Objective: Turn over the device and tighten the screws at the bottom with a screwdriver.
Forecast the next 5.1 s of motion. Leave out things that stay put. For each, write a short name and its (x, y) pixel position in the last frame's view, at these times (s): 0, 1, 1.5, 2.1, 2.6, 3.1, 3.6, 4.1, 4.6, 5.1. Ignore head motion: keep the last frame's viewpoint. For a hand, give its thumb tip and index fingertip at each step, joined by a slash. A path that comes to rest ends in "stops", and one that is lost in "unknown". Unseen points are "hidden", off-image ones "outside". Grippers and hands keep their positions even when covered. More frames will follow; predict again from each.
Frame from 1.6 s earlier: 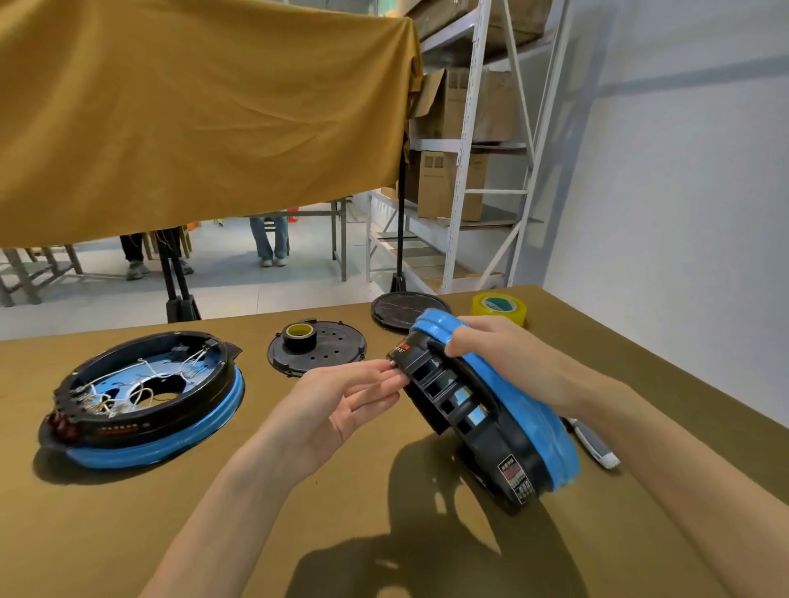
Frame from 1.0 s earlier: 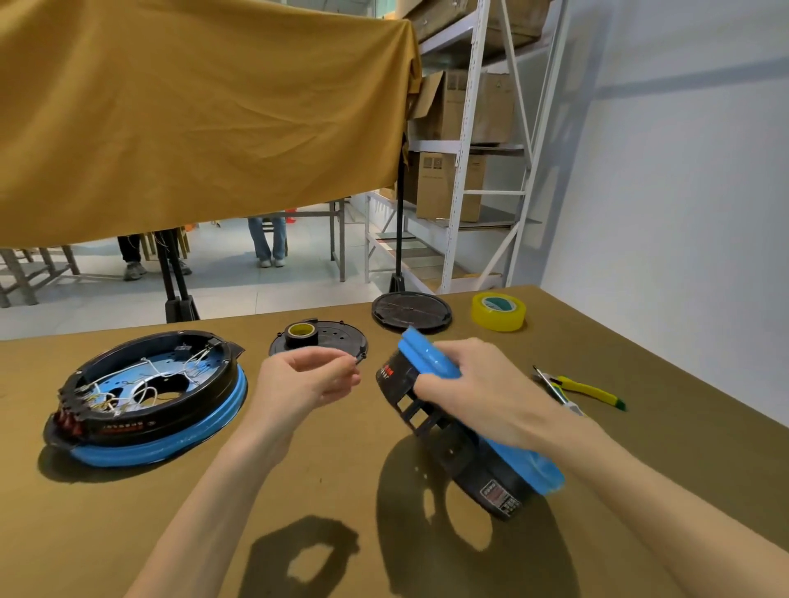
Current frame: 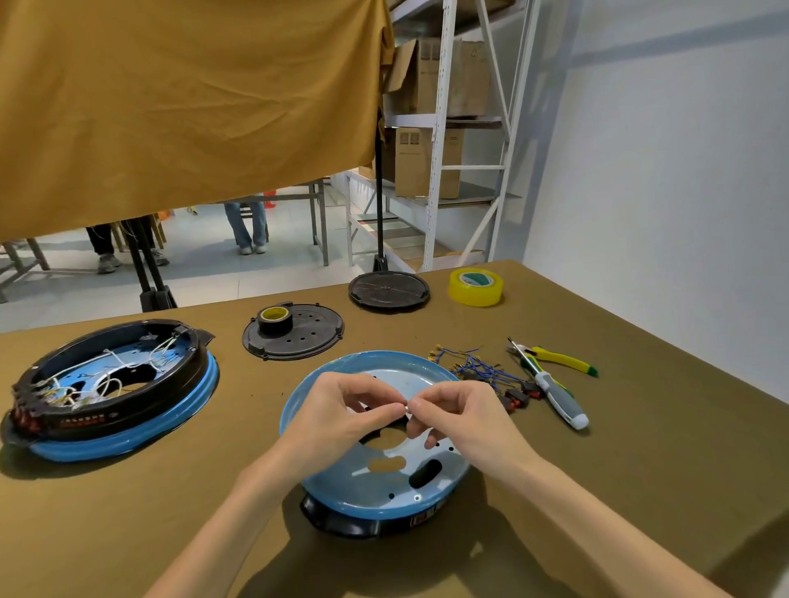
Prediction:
round blue and black device housing: (380, 444) (378, 441) (380, 442) (374, 451) (377, 458) (376, 460) (376, 461) (377, 461) (369, 429) (384, 414)
gray-handled screwdriver: (552, 390) (545, 380) (482, 354) (422, 371) (428, 342) (492, 348) (489, 360) (488, 363) (482, 366) (461, 359)
left hand: (401, 405)/(408, 402) (413, 438)/(420, 419) (376, 407)/(383, 396) (412, 455)/(397, 408) (422, 463)/(399, 408) (455, 502)/(450, 429) (453, 504)/(447, 427) (462, 497)/(451, 428) (375, 496)/(425, 472) (396, 495)/(373, 478)
right hand: (411, 401)/(402, 410) (548, 396)/(565, 388) (475, 363)/(479, 357) (423, 378)/(428, 364) (428, 340)/(448, 322) (482, 312)/(485, 318) (472, 333)/(482, 332) (463, 338)/(477, 334) (460, 333)/(470, 329) (443, 317)/(454, 318)

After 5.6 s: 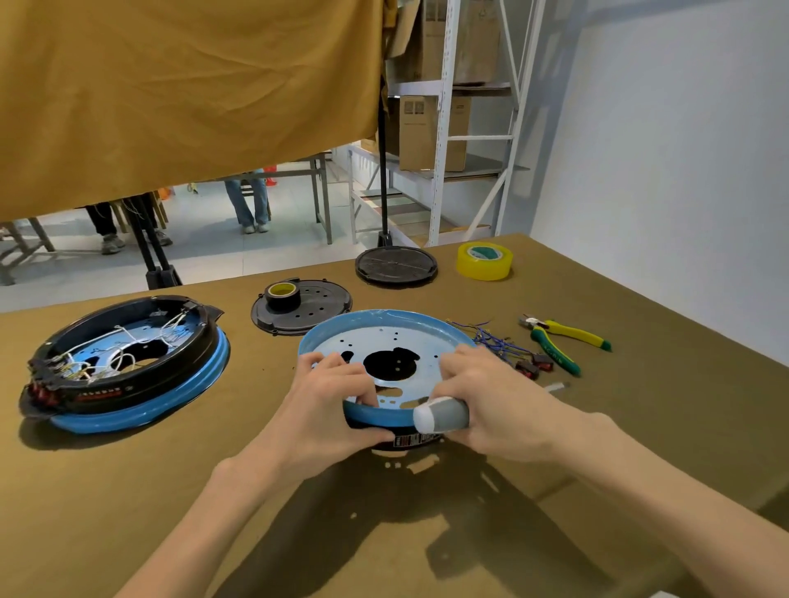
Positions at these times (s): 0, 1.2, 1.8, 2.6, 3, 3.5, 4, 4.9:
round blue and black device housing: (388, 377) (418, 317) (418, 376) (451, 447) (451, 448) (453, 448) (457, 452) (461, 456)
gray-handled screwdriver: (451, 413) (477, 287) (425, 381) (435, 323) (433, 328) (432, 328) (376, 305) (373, 317)
left hand: (389, 436)/(370, 417) (392, 329)/(379, 304) (376, 361)/(357, 387) (359, 389)/(364, 423) (359, 387)/(367, 422) (360, 389)/(364, 422) (364, 391)/(371, 429) (365, 392)/(374, 431)
right hand: (427, 431)/(438, 423) (429, 282)/(446, 294) (373, 337)/(379, 363) (437, 270)/(421, 321) (438, 281)/(419, 324) (433, 285)/(416, 325) (349, 272)/(381, 264) (386, 231)/(352, 287)

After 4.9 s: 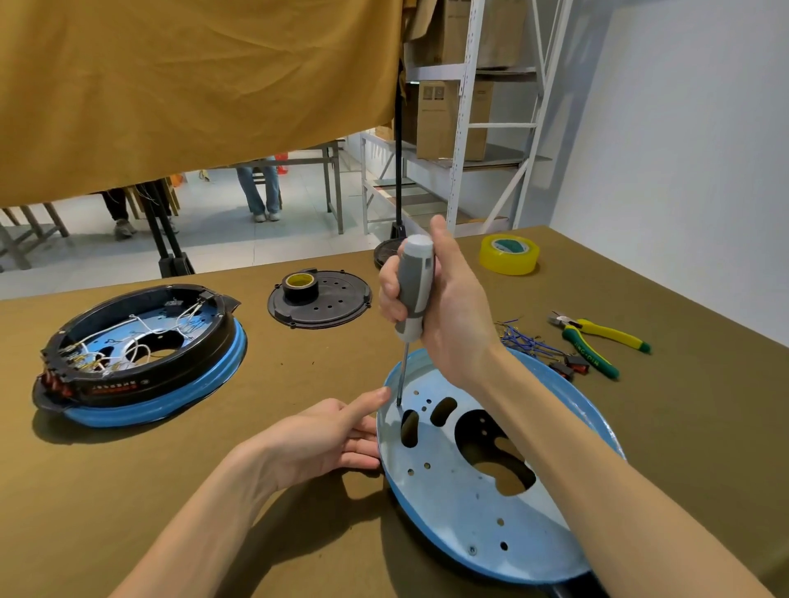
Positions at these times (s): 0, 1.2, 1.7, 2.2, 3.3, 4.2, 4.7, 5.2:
gray-handled screwdriver: (412, 314) (413, 301) (418, 302) (404, 304) (398, 305) (405, 306) (403, 307) (394, 302)
right hand: (429, 219)/(390, 282) (427, 233)/(371, 265) (434, 220)/(385, 279) (421, 234)/(389, 274) (425, 242)/(380, 267) (420, 227)/(405, 240) (401, 233)/(392, 262) (423, 235)/(370, 263)

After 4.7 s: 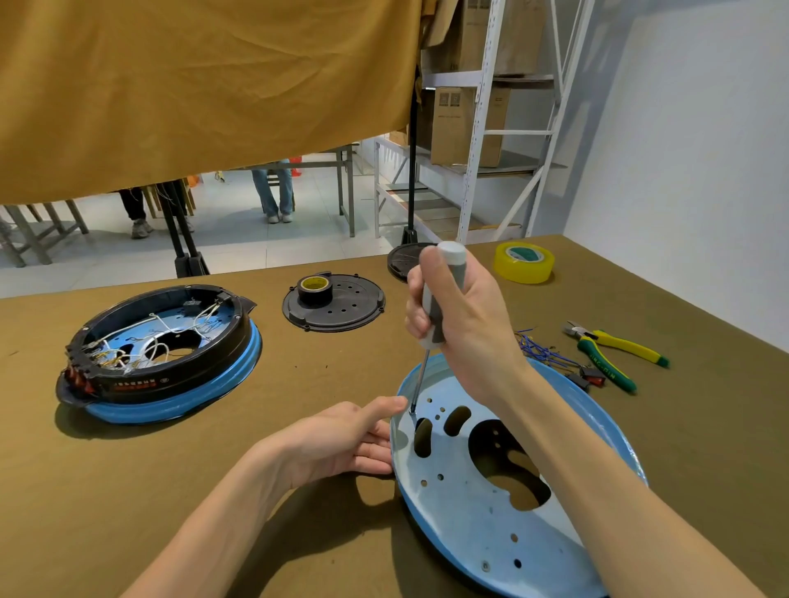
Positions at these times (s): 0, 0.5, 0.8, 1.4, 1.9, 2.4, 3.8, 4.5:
round blue and black device housing: (515, 475) (518, 476) (518, 476) (506, 467) (411, 414) (411, 413) (448, 421) (450, 422)
gray-handled screwdriver: (435, 321) (422, 313) (421, 312) (491, 282) (541, 372) (531, 411) (572, 473) (572, 473)
long silver screw: hidden hidden hidden (407, 409) (334, 378) (334, 378) hidden (366, 387)
left hand: (411, 402)/(412, 435) (405, 402)/(411, 435) (407, 402)/(412, 435) (403, 396)/(408, 438) (331, 370)/(330, 406) (328, 368)/(330, 407) (354, 385)/(357, 424) (352, 382)/(357, 419)
right hand: (426, 243)/(412, 270) (445, 245)/(390, 270) (432, 251)/(393, 274) (489, 223)/(466, 237) (520, 372)/(528, 361) (491, 371)/(509, 372) (349, 381)/(352, 382) (351, 386)/(345, 384)

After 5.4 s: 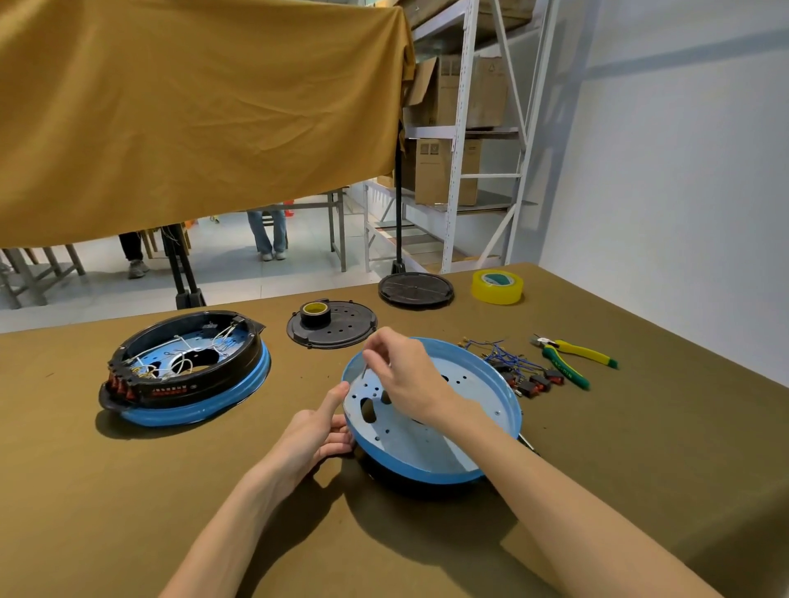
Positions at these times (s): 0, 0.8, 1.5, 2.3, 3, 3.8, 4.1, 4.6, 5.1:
round blue and black device housing: (432, 413) (404, 404) (414, 406) (429, 399) (421, 413) stops
long silver screw: (366, 372) hidden hidden hidden (518, 406) stops
left hand: (350, 382)/(355, 411) (322, 377)/(341, 397) (338, 385)/(339, 411) (352, 407)/(363, 411) (344, 381)/(348, 373) (367, 406)/(385, 421) (362, 406)/(381, 429) (354, 402)/(373, 428) (360, 404)/(374, 434)
right hand: (366, 348)/(364, 353) (507, 402)/(505, 393) (493, 405)/(498, 392) (373, 402)/(371, 378) (360, 404)/(364, 390) (507, 379)/(508, 379) (528, 387)/(522, 381) (523, 392)/(526, 386) (497, 399)/(499, 403)

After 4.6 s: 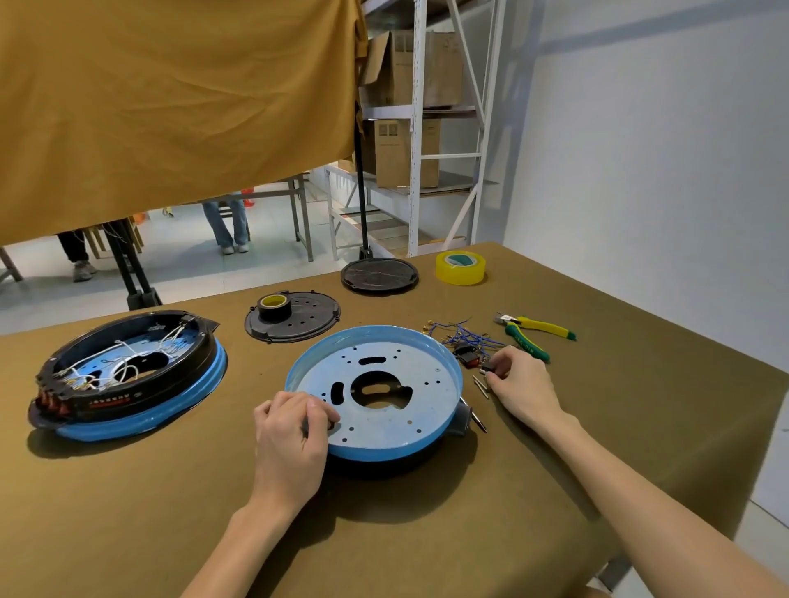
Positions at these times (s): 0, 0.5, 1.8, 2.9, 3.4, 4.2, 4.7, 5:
round blue and black device housing: (375, 397) (375, 397) (343, 405) (347, 384) (355, 369) (373, 307) (382, 295) (367, 315)
gray-handled screwdriver: (476, 419) (468, 426) (394, 289) (411, 288) (411, 346) (433, 286) (448, 282) (411, 270)
left hand: (312, 396)/(334, 421) (317, 398)/(336, 427) (385, 446)/(396, 387) (343, 438)/(397, 414) (383, 420)/(384, 409) (364, 362)/(369, 333) (377, 357)/(378, 321) (363, 349)/(374, 329)
right hand: (486, 371)/(489, 364) (461, 379)/(463, 384) (412, 263)/(409, 289) (403, 281)/(407, 300) (397, 385)/(418, 385) (409, 310)/(441, 316) (427, 290)/(460, 286) (395, 307)/(419, 320)

